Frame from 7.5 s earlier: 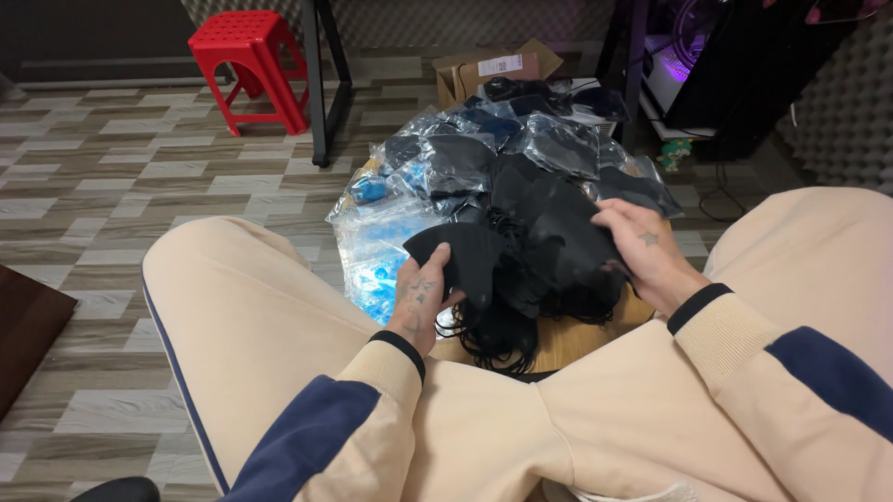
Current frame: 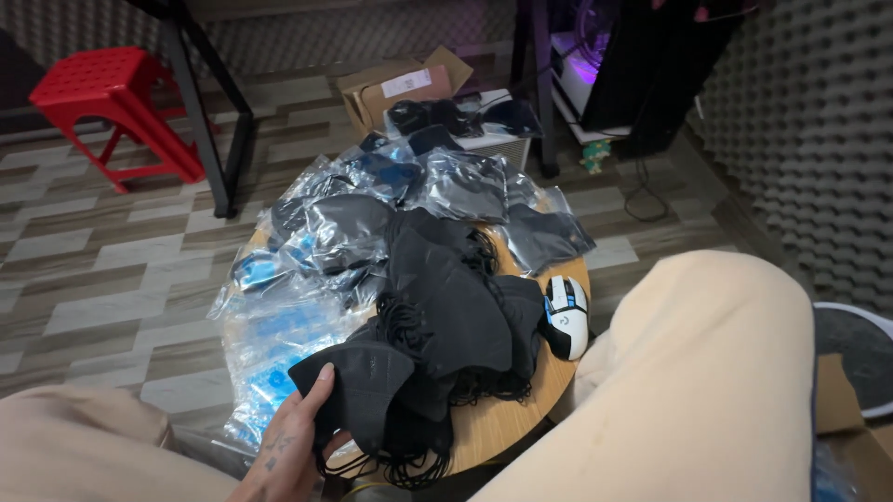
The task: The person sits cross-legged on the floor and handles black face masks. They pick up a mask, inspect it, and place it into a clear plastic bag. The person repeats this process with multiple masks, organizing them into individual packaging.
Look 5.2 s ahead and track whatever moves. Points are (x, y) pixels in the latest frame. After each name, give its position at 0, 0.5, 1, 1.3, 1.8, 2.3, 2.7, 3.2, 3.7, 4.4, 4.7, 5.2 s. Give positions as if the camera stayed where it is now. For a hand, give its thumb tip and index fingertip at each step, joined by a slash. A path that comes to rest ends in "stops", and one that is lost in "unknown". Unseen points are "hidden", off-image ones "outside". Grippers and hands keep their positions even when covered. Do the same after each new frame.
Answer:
stack of black face masks: (363, 390) (363, 373) (343, 358) (339, 348) (337, 364) (350, 365) (339, 383) (355, 460) (352, 448) (355, 435) (337, 402) (342, 405)
black face mask: (460, 314) (460, 314) (460, 314) (460, 314) (460, 314) (460, 308) (483, 322) (349, 445) (344, 436) (349, 426) (331, 401) (335, 404)
left hand: (328, 361)/(343, 376) (327, 347)/(345, 364) (304, 341)/(328, 341) (295, 335)/(324, 334) (291, 351)/(320, 350) (304, 350)/(330, 354) (291, 367)/(321, 372) (331, 407)/(365, 398) (275, 415)/(330, 383) (316, 417)/(359, 387) (294, 389)/(319, 390) (300, 395)/(329, 389)

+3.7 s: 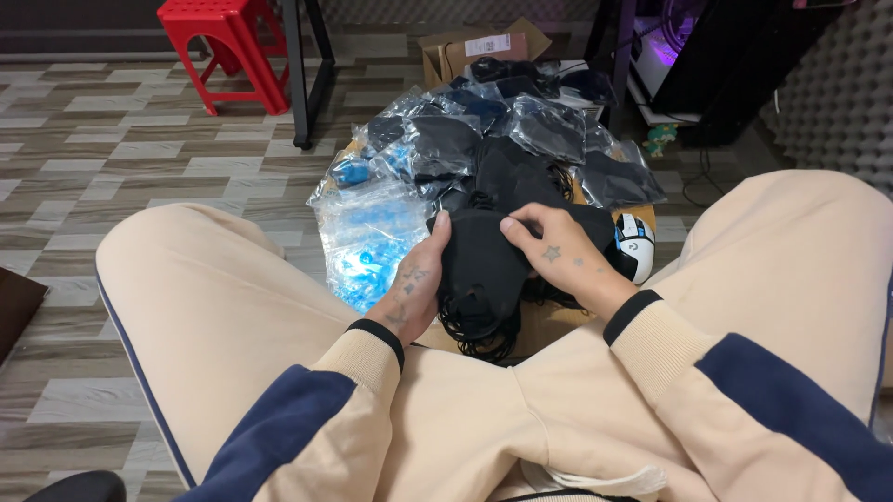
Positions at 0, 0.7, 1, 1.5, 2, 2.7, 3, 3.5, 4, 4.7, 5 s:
stack of black face masks: (480, 276) (480, 271) (459, 252) (462, 256) (463, 260) (471, 285) (477, 280) (480, 272) (479, 269) (473, 259) (473, 261)
black face mask: (483, 257) (483, 255) (459, 245) (462, 249) (463, 253) hidden hidden hidden hidden hidden hidden
black face mask: hidden hidden (534, 214) (534, 214) (546, 217) (472, 262) (480, 257) (482, 258) (481, 255) (472, 252) (472, 254)
left hand: (457, 205)/(465, 226) (477, 222)/(487, 234) (436, 226)/(438, 247) (440, 231)/(446, 249) (440, 235)/(446, 253) (458, 227)/(461, 243) (467, 223)/(474, 239) (450, 212)/(460, 239) (434, 210)/(463, 203) (451, 230)/(459, 249) (446, 235)/(457, 253)
right hand: (499, 222)/(502, 224) (500, 219)/(495, 224) (532, 233)/(526, 223) (533, 238)/(563, 207) (568, 209)/(576, 198) (490, 234)/(483, 224) (494, 225)/(496, 214) (501, 226)/(498, 235) (506, 226)/(497, 240) (551, 228)/(554, 222) (547, 245)/(584, 224)

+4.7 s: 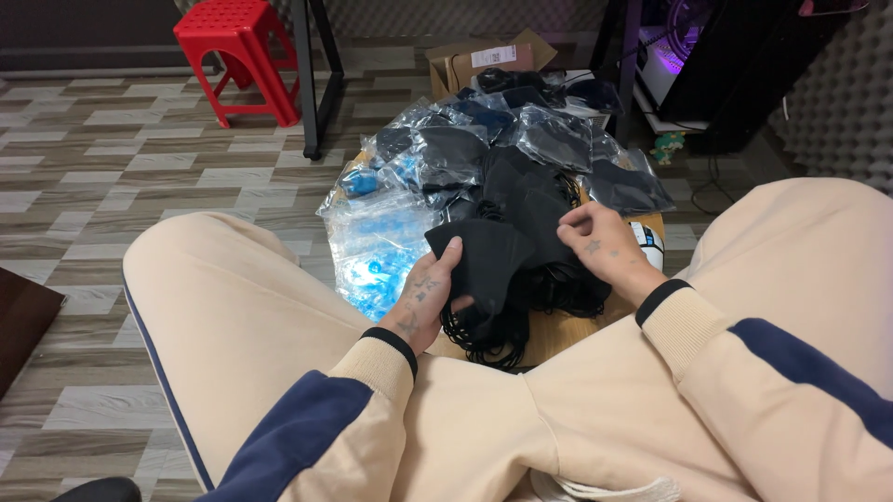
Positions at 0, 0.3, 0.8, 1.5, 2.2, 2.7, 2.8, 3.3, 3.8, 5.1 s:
stack of black face masks: (483, 262) (483, 264) (482, 266) (482, 287) (493, 276) (494, 273) (494, 274) (491, 269) (483, 260) (471, 252)
black face mask: (547, 223) (547, 223) (558, 225) (483, 265) (498, 261) (497, 258) (497, 259) (494, 259) (483, 255) (471, 245)
left hand: (461, 233)/(469, 252) (456, 238)/(467, 256) (457, 239)/(470, 256) (469, 228)/(469, 239) (470, 218)/(476, 243) (451, 214)/(477, 204) (451, 212)/(481, 203) (475, 242)/(482, 252) (460, 242)/(464, 252) (449, 227)/(444, 235)
right hand: (561, 231)/(564, 225) (558, 248)/(595, 227) (583, 229)/(598, 216) (521, 244)/(515, 234) (528, 242)/(535, 230) (526, 237)/(517, 245) (523, 238)/(515, 246) (529, 236)/(528, 237) (563, 229)/(575, 219) (589, 209)/(585, 203)

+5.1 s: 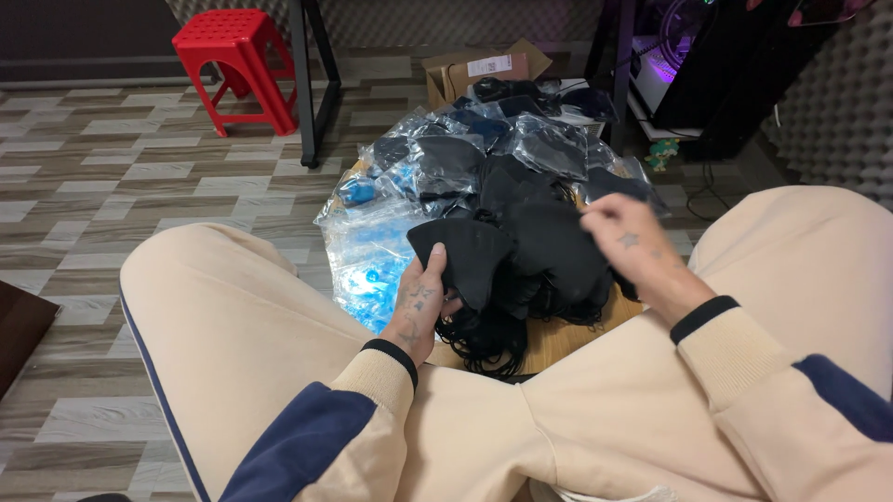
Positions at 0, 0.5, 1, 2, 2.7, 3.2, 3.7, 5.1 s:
stack of black face masks: (467, 261) (488, 289) (490, 284) (494, 283) (486, 276) (486, 278) (469, 266) (491, 284)
black face mask: (555, 244) (496, 267) (496, 270) (499, 272) (486, 269) (486, 271) (469, 261) hidden
black face mask: hidden hidden hidden hidden (545, 223) (552, 230) (566, 225) (496, 270)
left hand: (446, 236)/(441, 244) (481, 240)/(482, 247) (475, 232)/(480, 250) (486, 246)/(486, 256) (460, 250)/(468, 261) (461, 250)/(470, 261) (442, 243)/(446, 254) (466, 236)/(476, 252)
right hand: (584, 218)/(581, 211) (522, 246)/(525, 237) (518, 243)/(514, 248) (516, 242)/(512, 250) (552, 252)/(574, 225) (564, 243)/(587, 216) (604, 205)/(600, 198) (515, 242)/(510, 247)

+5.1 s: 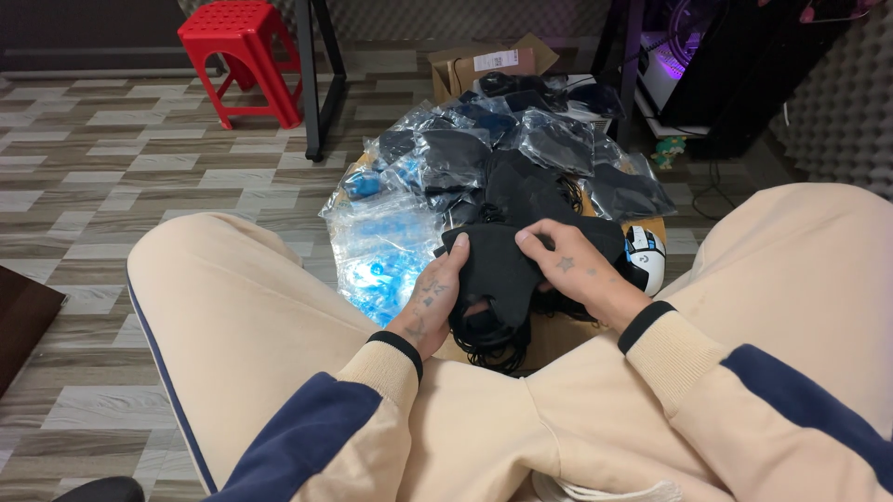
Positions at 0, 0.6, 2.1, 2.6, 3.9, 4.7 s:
black face mask: hidden hidden (552, 223) (558, 226) (500, 265) (498, 259)
left hand: (470, 230)/(479, 246) (451, 215)/(481, 210) (466, 242)/(459, 252) (464, 243)/(457, 254) (466, 204)/(479, 243) (442, 211)/(480, 210)
right hand: (519, 237)/(514, 242) (517, 237)/(511, 248) (563, 243)/(590, 216) (585, 222)/(591, 216) (514, 238)/(519, 230) (519, 230)/(514, 247)

